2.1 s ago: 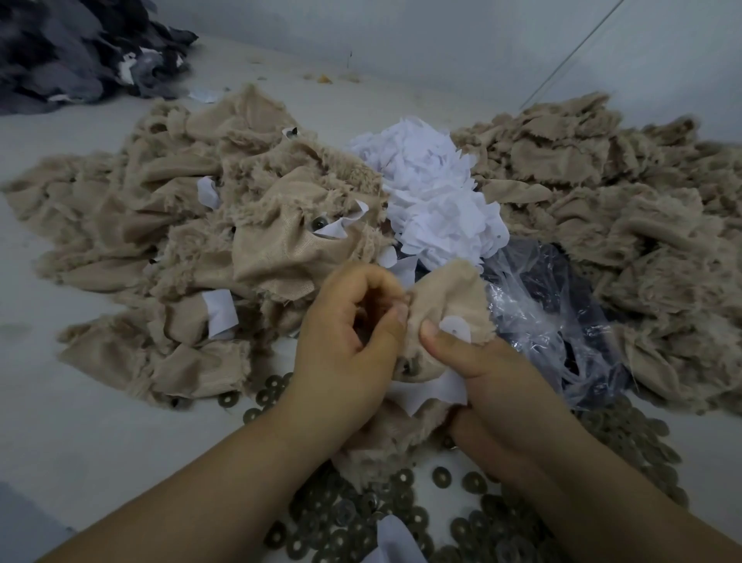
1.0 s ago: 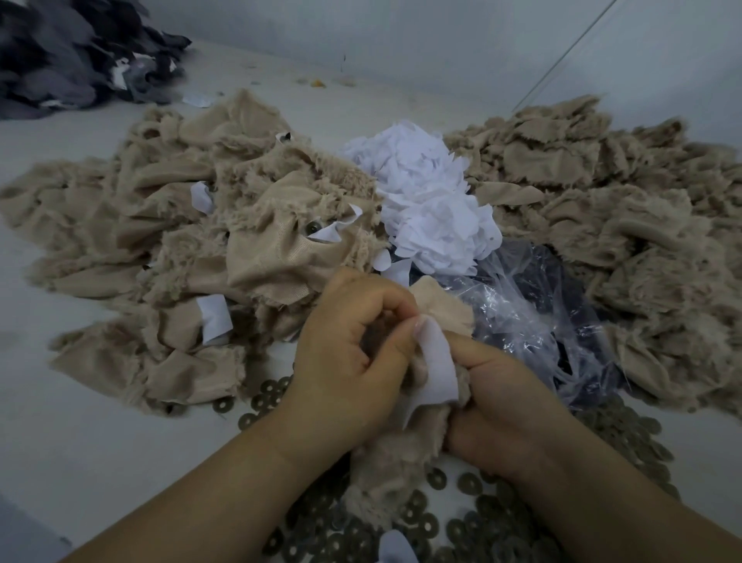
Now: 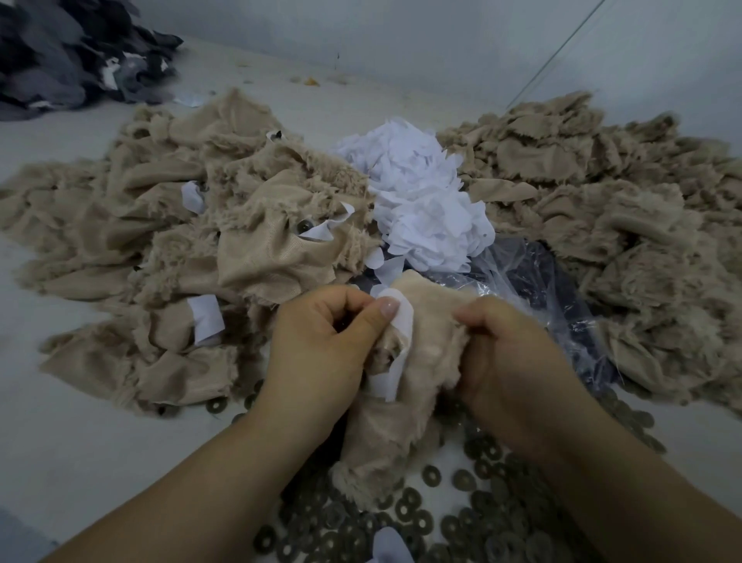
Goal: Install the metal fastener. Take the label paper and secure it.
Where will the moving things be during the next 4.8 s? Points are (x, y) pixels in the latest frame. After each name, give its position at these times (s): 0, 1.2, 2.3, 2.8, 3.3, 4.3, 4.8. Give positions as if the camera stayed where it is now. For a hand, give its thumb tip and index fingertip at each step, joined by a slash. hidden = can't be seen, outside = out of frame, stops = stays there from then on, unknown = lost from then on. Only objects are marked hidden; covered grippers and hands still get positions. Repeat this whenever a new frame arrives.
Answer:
tan furry fabric piece with metal fastener: (412, 371) (412, 368) (423, 365) (414, 386) (427, 381) (421, 379) (420, 380)
white label paper: (395, 346) (402, 339) (402, 358) (400, 368) (419, 349) (418, 379) (413, 377)
left hand: (388, 297)/(387, 321) (396, 296)/(399, 318) (406, 311)/(401, 326) (410, 322)/(397, 327) (414, 326)/(416, 301) (397, 312)/(395, 325) (394, 311)/(397, 318)
right hand: (436, 313)/(405, 310) (423, 338)/(414, 347) (423, 324)/(418, 333) (428, 306)/(389, 329) (424, 305)/(406, 312) (411, 332)/(407, 318) (408, 330)/(404, 320)

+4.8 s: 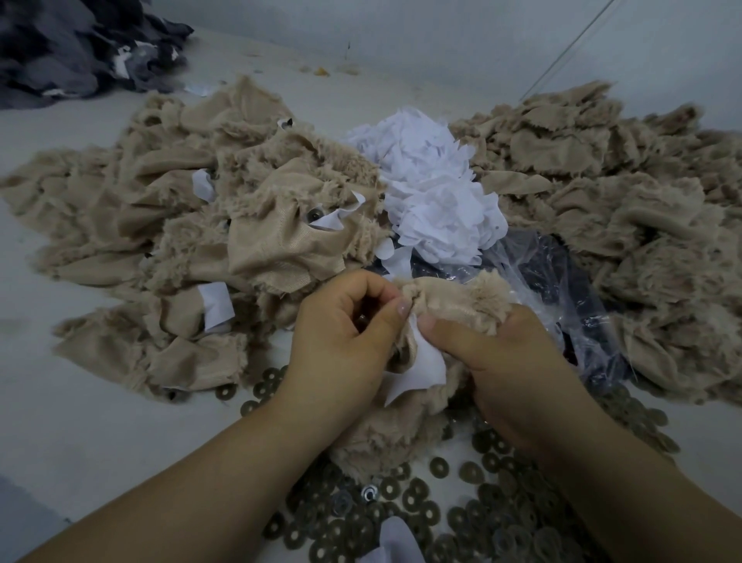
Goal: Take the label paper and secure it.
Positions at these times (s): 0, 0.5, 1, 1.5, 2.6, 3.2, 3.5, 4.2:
tan furry fabric piece with metal fastener: (429, 371) (424, 372) (414, 373) (415, 373) (413, 369) stops
white label paper: (422, 368) (422, 381) (414, 387) (422, 384) stops
left hand: (405, 301)/(407, 308) (409, 303)/(411, 319) (407, 303)/(410, 320) (425, 315)/(410, 324) (412, 303)/(413, 333) (413, 301)/(410, 332) (407, 299)/(412, 334) (401, 290)/(404, 334)
right hand: (418, 321)/(414, 311) (416, 327)/(419, 313) (412, 332)/(415, 318) (417, 325)/(418, 329) (414, 313)/(377, 312) stops

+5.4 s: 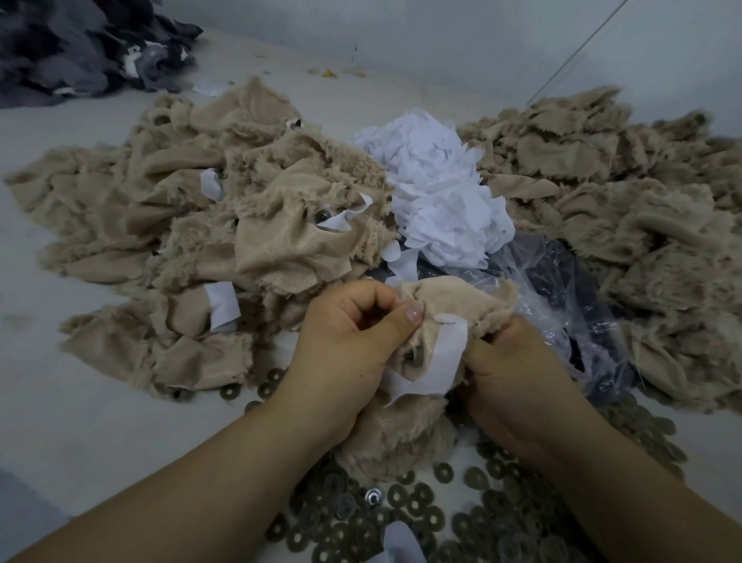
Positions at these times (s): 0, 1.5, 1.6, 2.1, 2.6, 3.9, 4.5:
tan furry fabric piece with metal fastener: (420, 366) (432, 381) (429, 387) (426, 394) (425, 419) (427, 405) (418, 388)
white label paper: (438, 362) (424, 355) (436, 364) (444, 379) (455, 381) (433, 376) (431, 380)
left hand: (422, 309)/(422, 325) (422, 311)/(407, 327) (418, 312)/(403, 314) (429, 327)/(429, 318) (440, 349)/(434, 333) (427, 322)/(430, 323) (419, 313)/(423, 302)
right hand: (428, 331)/(410, 312) (479, 295)/(416, 304) (458, 288)/(406, 303) (438, 315)/(413, 322) (428, 340)/(398, 330) (421, 330)/(420, 332) (432, 321)/(415, 314)

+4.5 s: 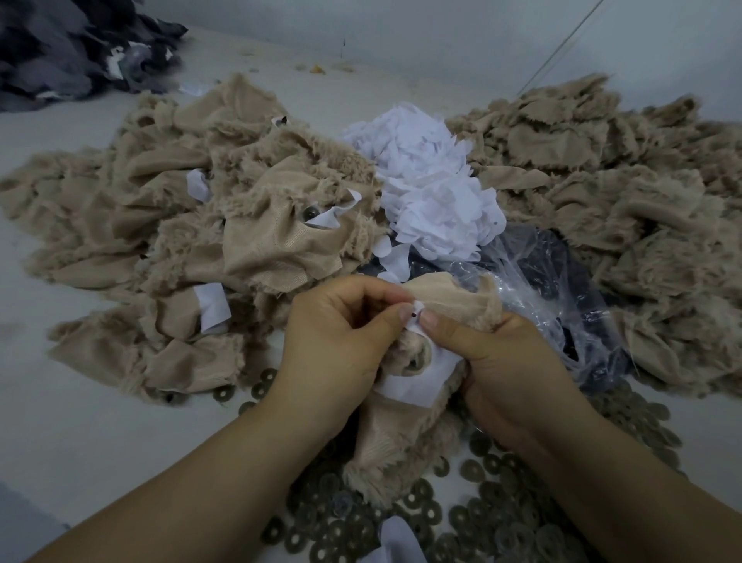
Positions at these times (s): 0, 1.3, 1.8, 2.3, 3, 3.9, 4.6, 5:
tan furry fabric piece with metal fastener: (412, 383) (424, 423) (429, 419) (434, 416) (427, 420) (444, 416) (455, 431) (458, 438)
white label paper: (424, 375) (435, 381) (436, 386) (436, 391) (430, 388) (451, 391) (465, 390) (461, 397)
left hand: (411, 308)/(414, 297) (426, 325)/(434, 317) unknown
right hand: (423, 316)/(407, 309) (428, 333)/(398, 318) unknown

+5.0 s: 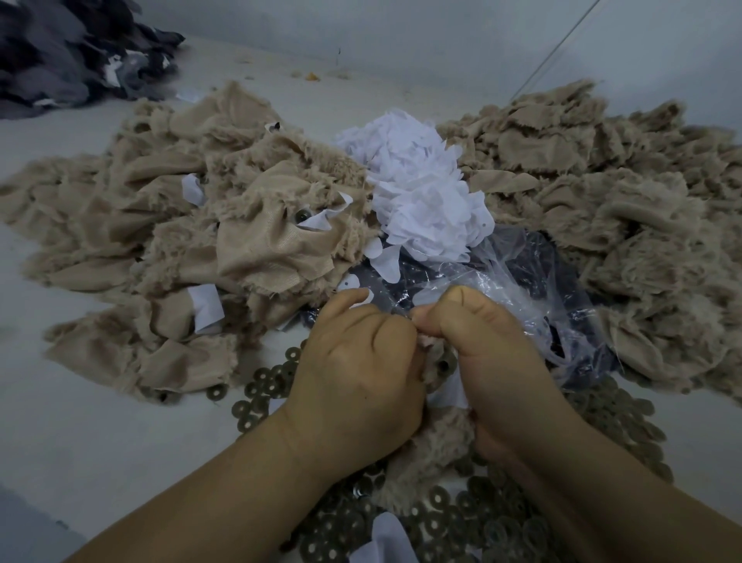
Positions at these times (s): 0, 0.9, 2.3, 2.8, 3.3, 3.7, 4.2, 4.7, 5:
tan furry fabric piece with metal fastener: (435, 424) (409, 403) (319, 173) (335, 216) stops
white label paper: (448, 392) (421, 375) hidden hidden hidden hidden hidden hidden hidden
tan furry fabric piece: hidden hidden hidden hidden (557, 224) (479, 271) (435, 276) (446, 300) (438, 306)
white label paper: hidden hidden hidden hidden hidden hidden hidden (386, 348) (431, 357)
left hand: (391, 328)/(387, 350) (375, 302)/(396, 284) (364, 236)/(367, 199) (460, 320)/(458, 299) (359, 272)/(360, 269) (428, 297)/(428, 228) (392, 305)/(387, 289) (400, 326)/(434, 318) (433, 333)/(419, 305)
right hand: (402, 319)/(445, 336) (410, 307)/(408, 302) (428, 310)/(422, 292) unknown

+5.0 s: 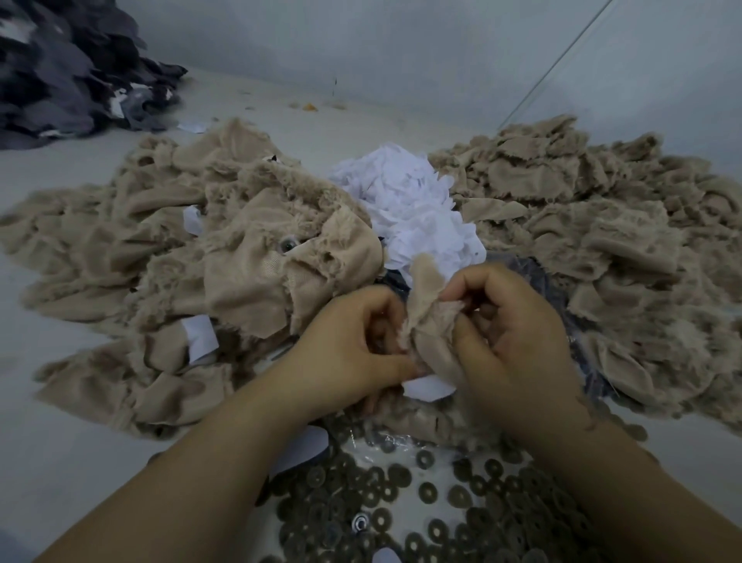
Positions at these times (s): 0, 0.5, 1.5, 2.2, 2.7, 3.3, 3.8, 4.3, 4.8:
tan furry fabric piece: (434, 337) (445, 340) (424, 329) (440, 313) (436, 347) (461, 367) (445, 310) (426, 356) (421, 338)
white label paper: (428, 388) (456, 429) (440, 373) (397, 479) stops
left hand: (429, 362)/(415, 335) (459, 385)/(448, 294) (415, 311)/(420, 290) (411, 305)/(404, 347) (387, 329)/(409, 304) (431, 335)/(419, 333) (417, 267)/(395, 317) (427, 328)/(413, 332) (418, 307)/(395, 318)
right hand: (456, 311)/(441, 300) (457, 293)/(454, 294) (430, 319)/(412, 321) (464, 289)/(438, 284) (462, 275)/(402, 296) (454, 293)/(404, 313) (530, 255)/(422, 264) (448, 289)/(385, 305) (436, 310)/(390, 315)

